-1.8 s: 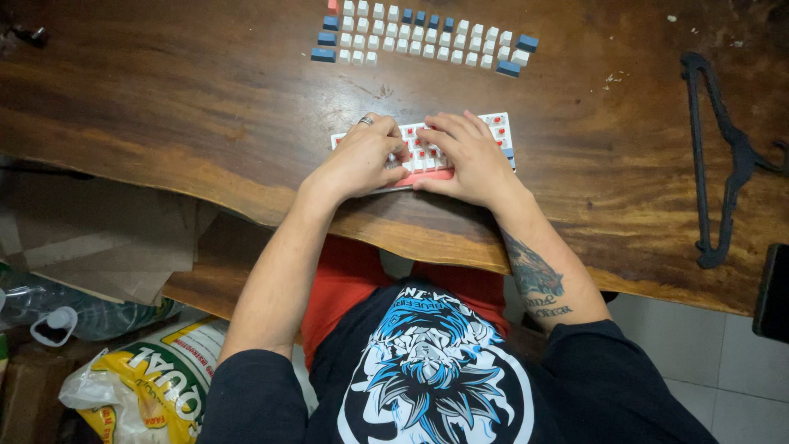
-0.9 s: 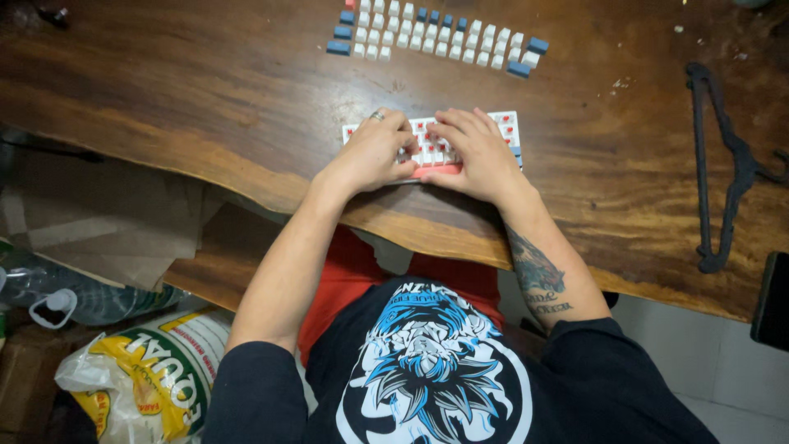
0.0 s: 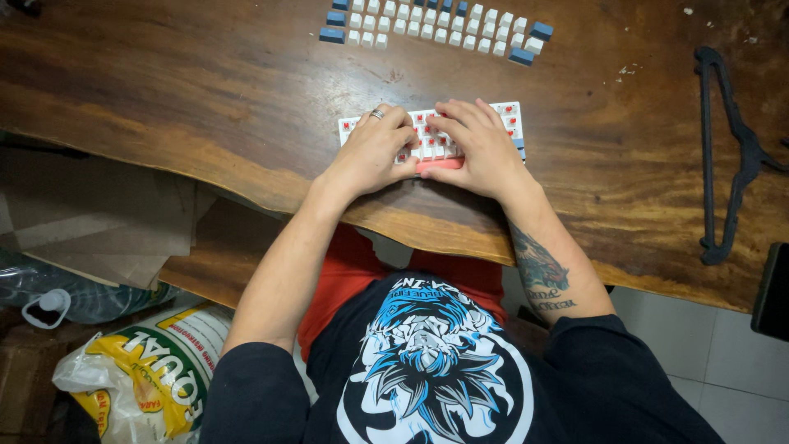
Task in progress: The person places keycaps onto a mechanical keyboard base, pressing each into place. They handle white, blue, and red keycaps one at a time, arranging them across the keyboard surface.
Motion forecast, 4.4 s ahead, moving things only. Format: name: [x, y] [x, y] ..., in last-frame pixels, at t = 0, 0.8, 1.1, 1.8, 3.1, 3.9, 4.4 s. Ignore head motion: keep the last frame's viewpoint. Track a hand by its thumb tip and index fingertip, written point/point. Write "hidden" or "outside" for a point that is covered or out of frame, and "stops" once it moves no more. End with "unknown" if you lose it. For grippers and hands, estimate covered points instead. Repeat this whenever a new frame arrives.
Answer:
left hand: [415, 165]/[411, 146] [414, 165]/[411, 146] [415, 166]/[412, 148] [414, 166]/[410, 149] [390, 188]/[355, 100] [390, 186]/[360, 101] [392, 186]/[362, 101]
right hand: [427, 176]/[432, 121] [426, 176]/[432, 123] [426, 176]/[432, 123] [426, 176]/[432, 122] [429, 162]/[427, 151] stops

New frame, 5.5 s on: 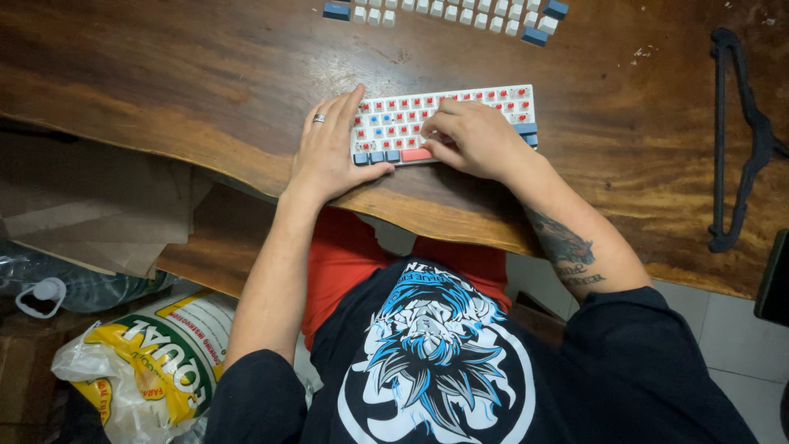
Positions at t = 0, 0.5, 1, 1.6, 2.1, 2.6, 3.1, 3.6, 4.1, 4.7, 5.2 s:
left hand: [390, 173]/[358, 83] [389, 172]/[358, 84] [390, 174]/[358, 85] [391, 174]/[359, 84] [391, 174]/[359, 84] [392, 172]/[366, 88] [418, 146]/[415, 132] [424, 146]/[418, 131] [429, 153]/[416, 134] stops
right hand: [428, 145]/[429, 136] [427, 146]/[425, 138] [433, 154]/[427, 136] [429, 151]/[431, 134] [428, 149]/[431, 134] [433, 147]/[432, 133] [440, 149]/[444, 128] stops

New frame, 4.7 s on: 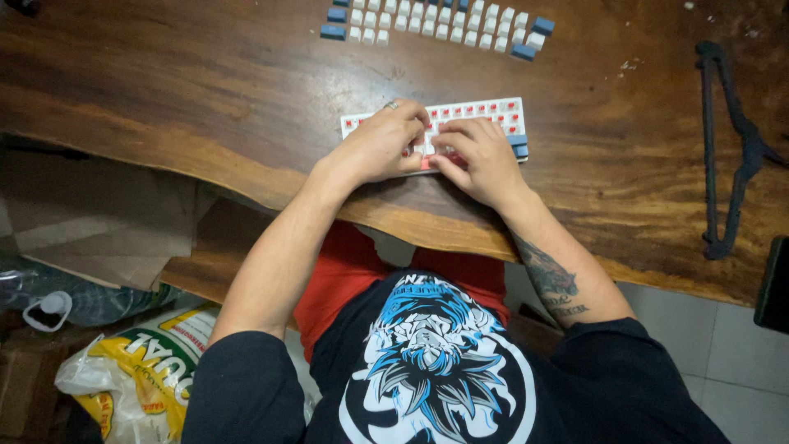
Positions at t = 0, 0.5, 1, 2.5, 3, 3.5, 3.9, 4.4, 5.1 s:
white keycap: [419, 149] [419, 149] [419, 149] [419, 151] [419, 150] [421, 147] [420, 148] [419, 146] [402, 51]
left hand: [425, 165]/[412, 147] [426, 163]/[411, 147] [424, 162]/[413, 145] [418, 173]/[399, 107] [417, 174]/[400, 110] [418, 173]/[402, 110] [417, 174]/[401, 111] [417, 171]/[401, 109] [389, 153]/[360, 106]
right hand: [436, 162]/[437, 143] [436, 163]/[438, 144] [436, 162]/[437, 143] [425, 164]/[424, 145] [423, 160]/[428, 144] [422, 160]/[428, 141] [421, 161]/[428, 141] [422, 157]/[428, 140] [407, 57]/[414, 47]

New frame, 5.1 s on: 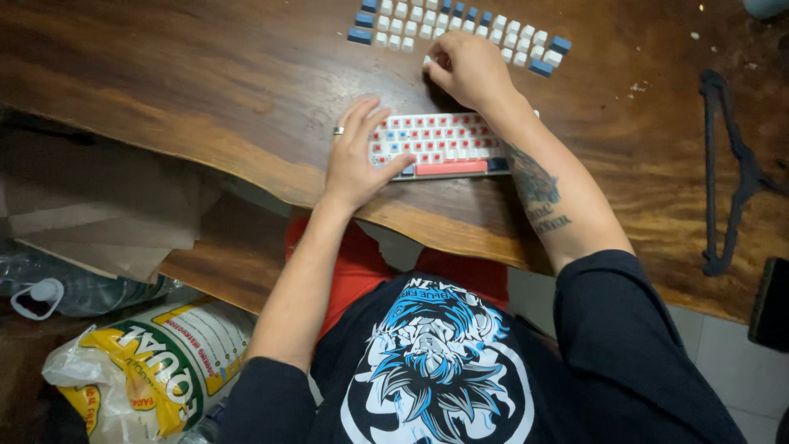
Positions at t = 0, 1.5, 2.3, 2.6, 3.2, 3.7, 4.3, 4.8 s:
white keycap: [428, 62] [424, 46] stops
left hand: [411, 158]/[386, 111] [412, 157]/[392, 117] [419, 169]/[403, 116] [421, 172]/[405, 116] [422, 179]/[404, 112] stops
right hand: [430, 68]/[437, 59] [427, 57]/[437, 40] [472, 167]/[468, 146] [465, 169]/[460, 147] [457, 165]/[455, 148] [457, 166]/[460, 143] stops

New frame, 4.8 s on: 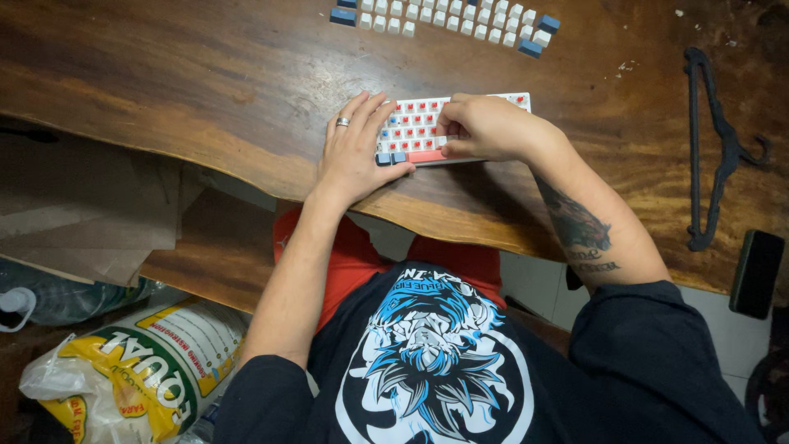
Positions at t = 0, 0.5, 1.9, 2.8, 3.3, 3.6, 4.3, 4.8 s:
white keycap: [440, 141] [440, 142] [440, 132] [421, 30] stops
right hand: [447, 152]/[448, 134] [447, 149]/[448, 134] [442, 139]/[446, 127] [424, 34]/[433, 30] [422, 31]/[428, 25] [417, 34]/[424, 20] [406, 31]/[418, 23] [407, 33]/[418, 20]

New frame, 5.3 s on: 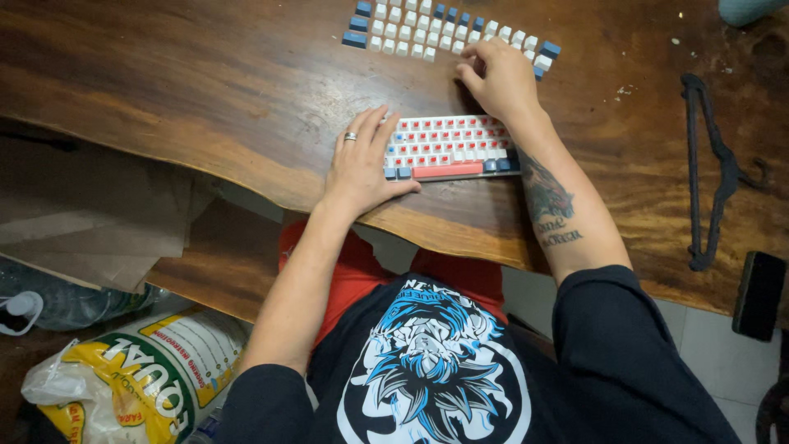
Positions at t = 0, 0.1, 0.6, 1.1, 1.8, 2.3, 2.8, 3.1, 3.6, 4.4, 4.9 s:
white mechanical keyboard: [441, 148] [441, 148] [411, 139] [411, 145] stops
left hand: [415, 189]/[395, 114] [412, 190]/[393, 112] [370, 179]/[350, 106] [417, 166]/[421, 148] [411, 164]/[410, 149] [410, 160]/[407, 148] [413, 160]/[406, 147] [414, 162]/[408, 145] [416, 160]/[410, 143] [407, 175]/[406, 166] [403, 189]/[407, 168]
right hand: [461, 69]/[467, 57] [465, 81]/[470, 69] [462, 130]/[464, 115] [430, 171]/[436, 137] [431, 173]/[434, 140] [429, 171]/[432, 138] [428, 171]/[431, 136] [428, 171]/[431, 137] [429, 170]/[432, 136] [444, 176]/[454, 112] [446, 177]/[454, 117]

